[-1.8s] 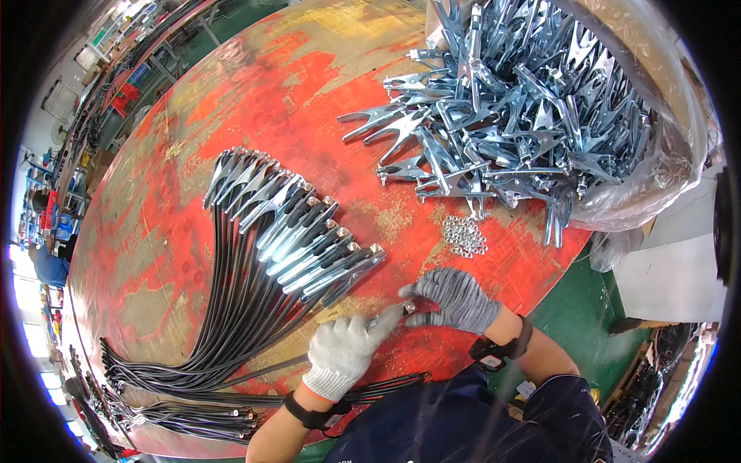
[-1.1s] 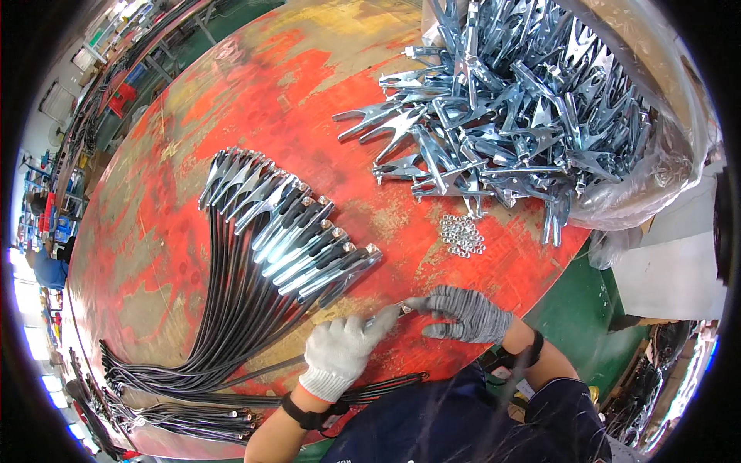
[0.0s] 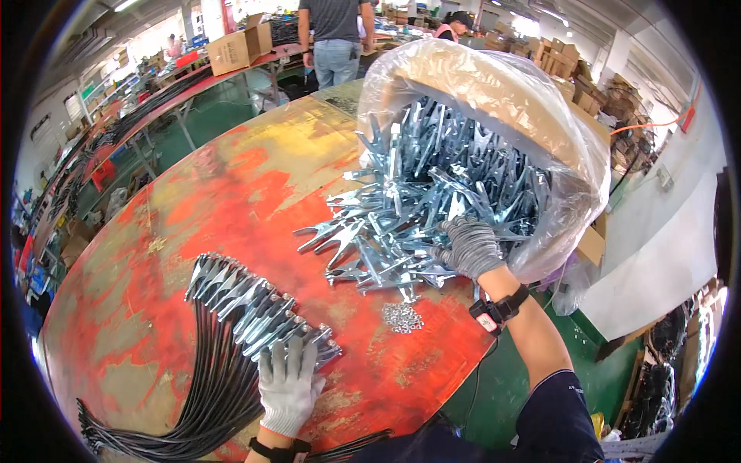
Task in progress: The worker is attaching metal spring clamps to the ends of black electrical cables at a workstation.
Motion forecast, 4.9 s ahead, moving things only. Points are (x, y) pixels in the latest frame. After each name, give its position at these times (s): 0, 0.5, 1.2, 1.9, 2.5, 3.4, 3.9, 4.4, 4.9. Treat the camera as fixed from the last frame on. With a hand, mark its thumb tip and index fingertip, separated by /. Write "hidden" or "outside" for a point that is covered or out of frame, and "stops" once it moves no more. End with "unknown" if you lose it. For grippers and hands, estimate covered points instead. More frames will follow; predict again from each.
metal spring clamp: hidden (451, 261) (401, 328) (416, 338) (397, 336) (380, 400) (382, 407) (360, 434) (345, 425)
black electrical cable: hidden hidden outside outside (245, 436) (240, 442) (241, 444) (245, 434) (241, 438)
left hand: (320, 382)/(310, 348) (293, 434)/(273, 409) outside/(249, 459) outside (329, 422)/(327, 411) (328, 430)/(328, 423) (329, 431)/(333, 421) (343, 438)/(343, 427) (329, 441)/(336, 425)
right hand: (439, 250)/(446, 228) (455, 238)/(458, 218) (426, 327)/(427, 301) (439, 334)/(437, 308) (425, 349)/(419, 324) (401, 410)/(391, 392) (409, 404)/(394, 390) (376, 428)/(362, 419) (370, 420)/(351, 404)

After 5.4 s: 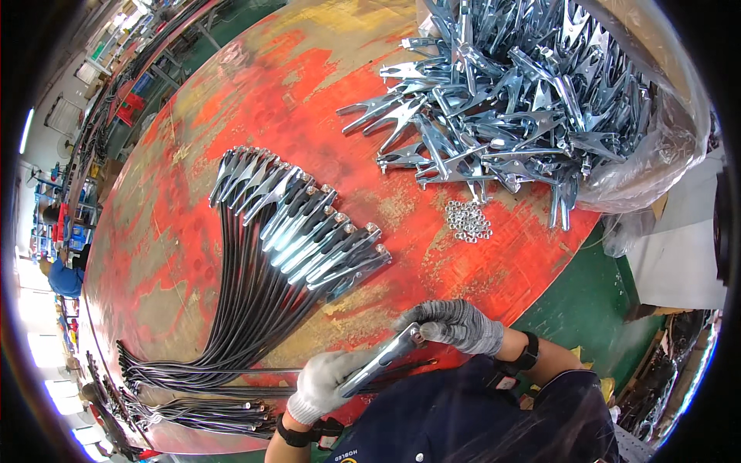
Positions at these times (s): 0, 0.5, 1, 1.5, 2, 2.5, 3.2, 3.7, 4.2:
metal spring clamp: (382, 359) (384, 321) (392, 311) (395, 309) (394, 310) (393, 310) (389, 308) (366, 271) (380, 259)
black electrical cable: (266, 370) (262, 366) (277, 358) (280, 357) (280, 357) (279, 358) (277, 357) (271, 362) (252, 353)
left hand: (366, 377)/(373, 356) (367, 354)/(358, 315) (381, 322)/(410, 298) (383, 318)/(414, 296) (384, 320)/(411, 295) (383, 322)/(411, 295) (381, 317)/(411, 293) (372, 286)/(377, 261) (377, 297)/(374, 266)
right hand: (418, 334)/(396, 325) (420, 300)/(405, 296) (422, 292)/(411, 288) (462, 239)/(462, 218) (426, 304)/(427, 290) (422, 309)/(421, 289) (439, 313)/(431, 294) (477, 243)/(474, 223) (529, 152)/(526, 128)

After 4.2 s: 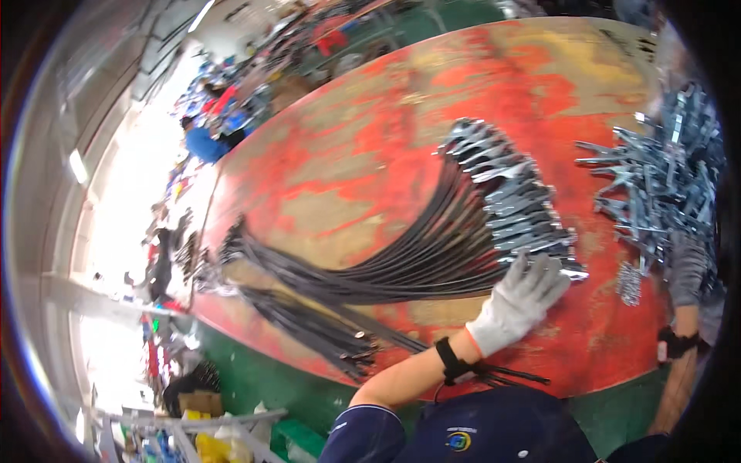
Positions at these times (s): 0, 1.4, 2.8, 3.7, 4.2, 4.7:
metal spring clamp: hidden (660, 289) (546, 349) (523, 343) (512, 340) (521, 344)
black electrical cable: hidden (416, 323) (405, 325) hidden hidden (400, 324)
left hand: (540, 303)/(554, 276) (515, 346)/(512, 336) (501, 348)/(506, 340) (511, 323)/(522, 303) (492, 346)/(500, 330) (484, 355)/(503, 340)
right hand: (671, 250)/(676, 227) (662, 267)/(669, 251) (565, 360)/(568, 345) (533, 345)/(528, 324) (544, 340)/(537, 323) (558, 334)/(540, 325)

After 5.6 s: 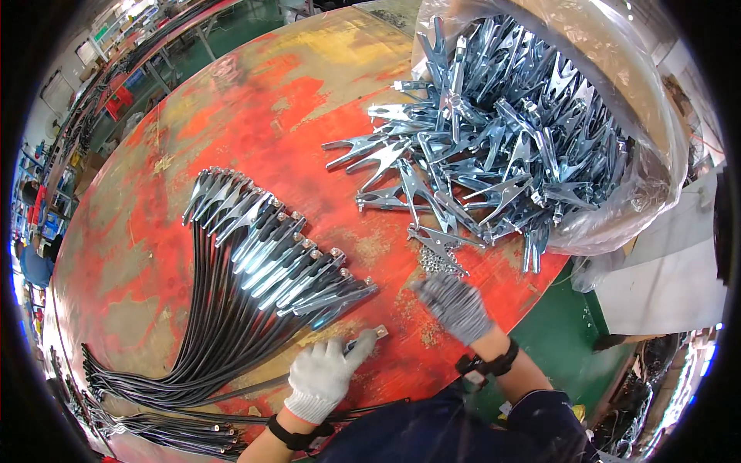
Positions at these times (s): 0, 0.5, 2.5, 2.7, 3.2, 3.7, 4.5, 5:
metal spring clamp: (357, 343) (359, 344) (339, 304) (339, 302) (333, 295) stops
black electrical cable: (245, 390) (248, 390) (224, 387) (223, 387) hidden hidden hidden hidden
metal spring clamp: (437, 242) (437, 242) (433, 238) (454, 231) (492, 234) (489, 278) (420, 363) (389, 368)
black electrical cable: hidden hidden hidden hidden (223, 415) (237, 412) (251, 415) (245, 414)
left hand: (345, 356)/(370, 331) (353, 354)/(367, 337) (330, 331)/(336, 298) (344, 321)/(342, 289) (273, 422)/(270, 408) (274, 407)/(276, 396) (333, 380)/(334, 364) (340, 396)/(341, 380)
right hand: (418, 299)/(413, 284) (431, 290)/(434, 276) (417, 236)/(429, 214) (444, 232)/(446, 214) (496, 242)/(489, 206) (517, 276)/(519, 249) (443, 368)/(443, 350) (406, 355)/(395, 343)

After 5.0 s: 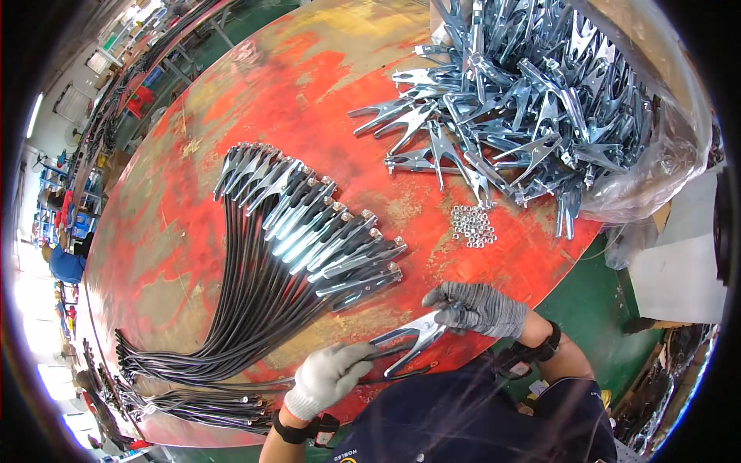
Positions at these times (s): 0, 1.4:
metal spring clamp: (419, 335) (388, 368)
black electrical cable: (272, 383) (267, 367)
left hand: (369, 364)/(371, 347) (375, 378)/(381, 359)
right hand: (437, 321)/(426, 309) (408, 365)/(392, 348)

